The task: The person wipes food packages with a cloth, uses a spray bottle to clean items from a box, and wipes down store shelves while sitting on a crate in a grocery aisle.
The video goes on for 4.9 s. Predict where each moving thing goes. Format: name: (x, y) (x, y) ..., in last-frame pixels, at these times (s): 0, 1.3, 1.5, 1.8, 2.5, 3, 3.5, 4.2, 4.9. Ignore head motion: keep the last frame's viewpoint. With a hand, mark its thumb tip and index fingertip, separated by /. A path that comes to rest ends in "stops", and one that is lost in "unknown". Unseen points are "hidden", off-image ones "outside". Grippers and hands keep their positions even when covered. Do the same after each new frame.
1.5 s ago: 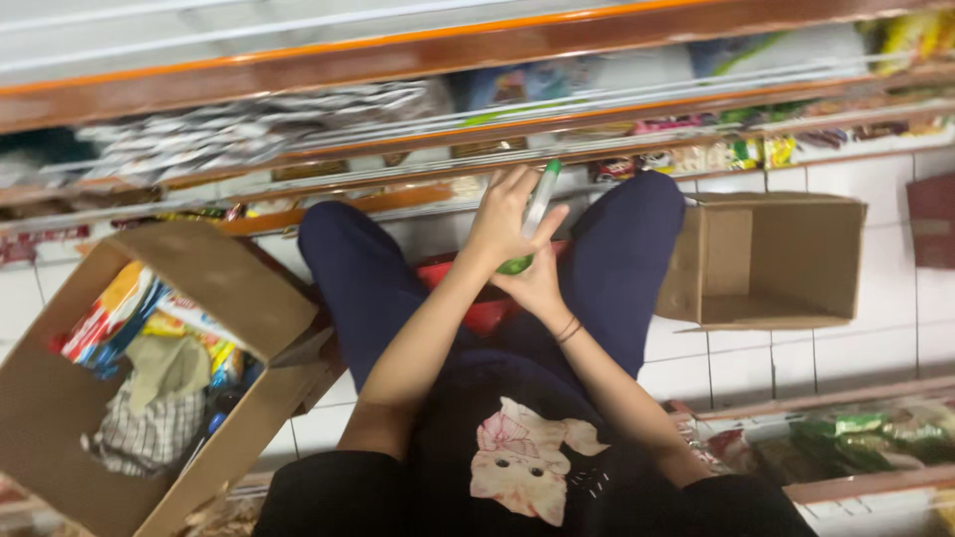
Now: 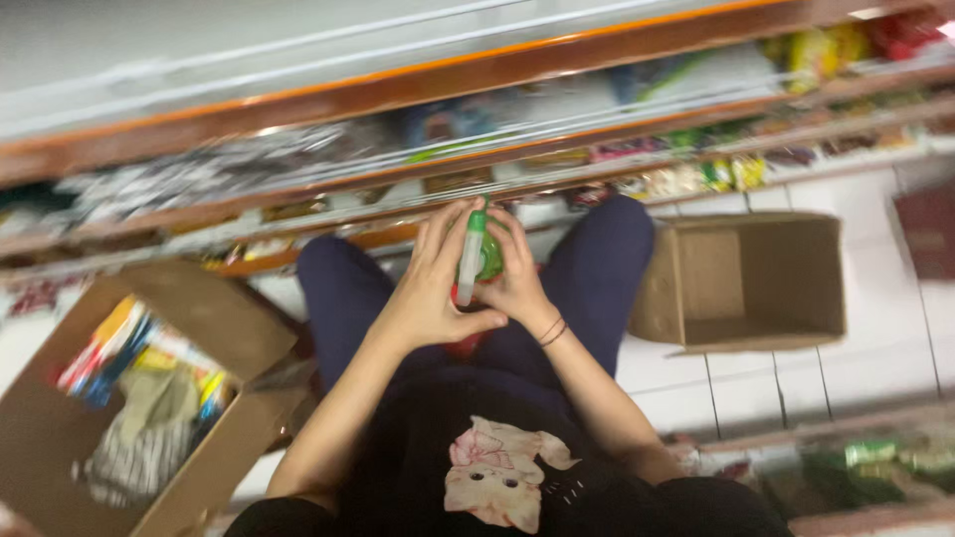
green spray bottle: (482, 257) (281, 361) (298, 356) (286, 358) (172, 322) stops
beige cleaning cloth: (155, 400) (242, 327) (237, 355) (171, 406) (64, 421) outside outside outside outside
left hand: (499, 320)/(477, 209) (254, 367)/(253, 355) (260, 366)/(265, 355) (250, 366)/(226, 375) (320, 272)/(254, 238) (98, 7)/outside (163, 25)/outside (137, 9)/outside (108, 16)/outside
right hand: (470, 282)/(484, 225) (342, 269)/(319, 268) (330, 278)/(315, 273) (291, 300)/(266, 284) (303, 263)/(271, 236) (248, 23)/outside outside outside outside

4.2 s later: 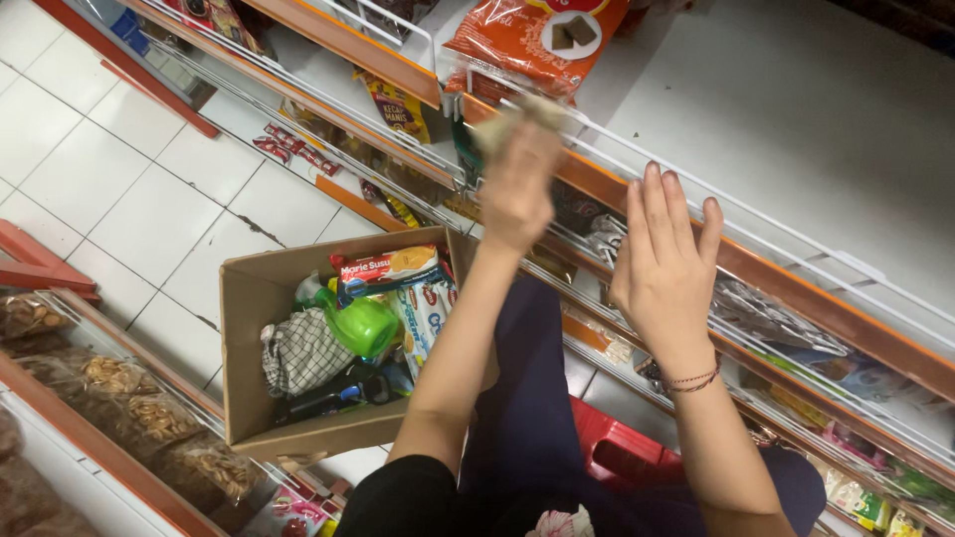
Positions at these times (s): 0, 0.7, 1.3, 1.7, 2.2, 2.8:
beige cleaning cloth: (522, 130) (489, 121) (578, 198) (578, 171) (621, 211) (703, 250)
left hand: (538, 168)/(549, 126) (533, 169)/(529, 125) (573, 236)/(611, 206) (578, 230)/(614, 189) (666, 256)/(663, 197) (732, 303)/(747, 251)
right hand: (637, 234)/(640, 184) (632, 232)/(635, 183) (652, 242)/(654, 191) (705, 317)/(704, 303) (701, 301)/(701, 282) (749, 317)/(753, 304)

